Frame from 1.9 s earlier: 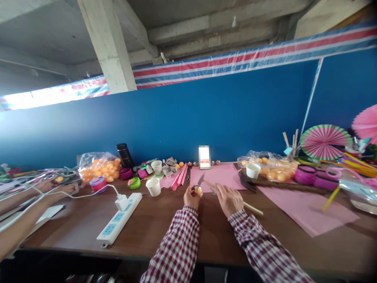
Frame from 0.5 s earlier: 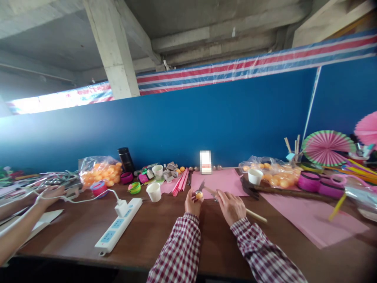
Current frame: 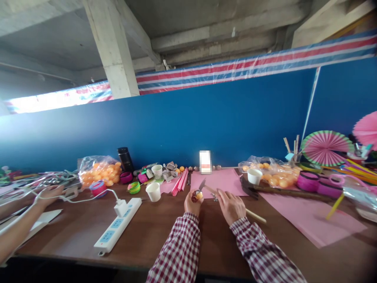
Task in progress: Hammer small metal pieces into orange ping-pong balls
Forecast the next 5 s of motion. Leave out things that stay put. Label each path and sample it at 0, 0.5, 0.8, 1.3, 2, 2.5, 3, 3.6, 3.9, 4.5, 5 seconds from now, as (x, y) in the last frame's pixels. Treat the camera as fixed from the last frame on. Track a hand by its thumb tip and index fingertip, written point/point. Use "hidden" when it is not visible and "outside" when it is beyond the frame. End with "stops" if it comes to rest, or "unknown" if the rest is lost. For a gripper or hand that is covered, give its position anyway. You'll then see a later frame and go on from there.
wooden-handled hammer: (230, 202) (230, 203) (230, 202) (230, 203) (230, 202) (230, 203) (229, 204) (230, 203) (230, 202) (253, 209) (253, 209)
right hand: (218, 195)/(218, 190) (218, 196)/(217, 190) (218, 195)/(218, 190) (218, 195)/(217, 191) (218, 196)/(217, 191) (218, 196)/(217, 191) (217, 196)/(216, 193) (217, 196)/(217, 192) (218, 197)/(216, 192) (237, 193)/(235, 193) (216, 196)/(215, 196)

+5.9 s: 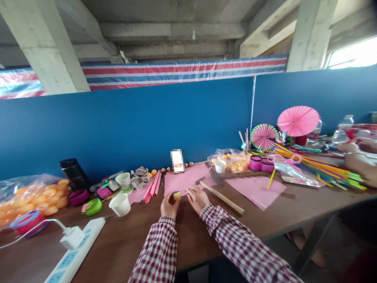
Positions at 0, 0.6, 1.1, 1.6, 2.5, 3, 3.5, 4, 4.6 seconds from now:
small metal piece: hidden hidden hidden (187, 192) (180, 185) (187, 186) (183, 188) (180, 193) (177, 192)
right hand: (189, 193)/(187, 195) (192, 192)/(189, 191) (188, 196)/(185, 194) (188, 196)/(185, 195) (183, 187)/(180, 186) (189, 187)/(186, 187) (185, 189)/(183, 189) (182, 191)/(181, 192) (180, 193)/(179, 194)

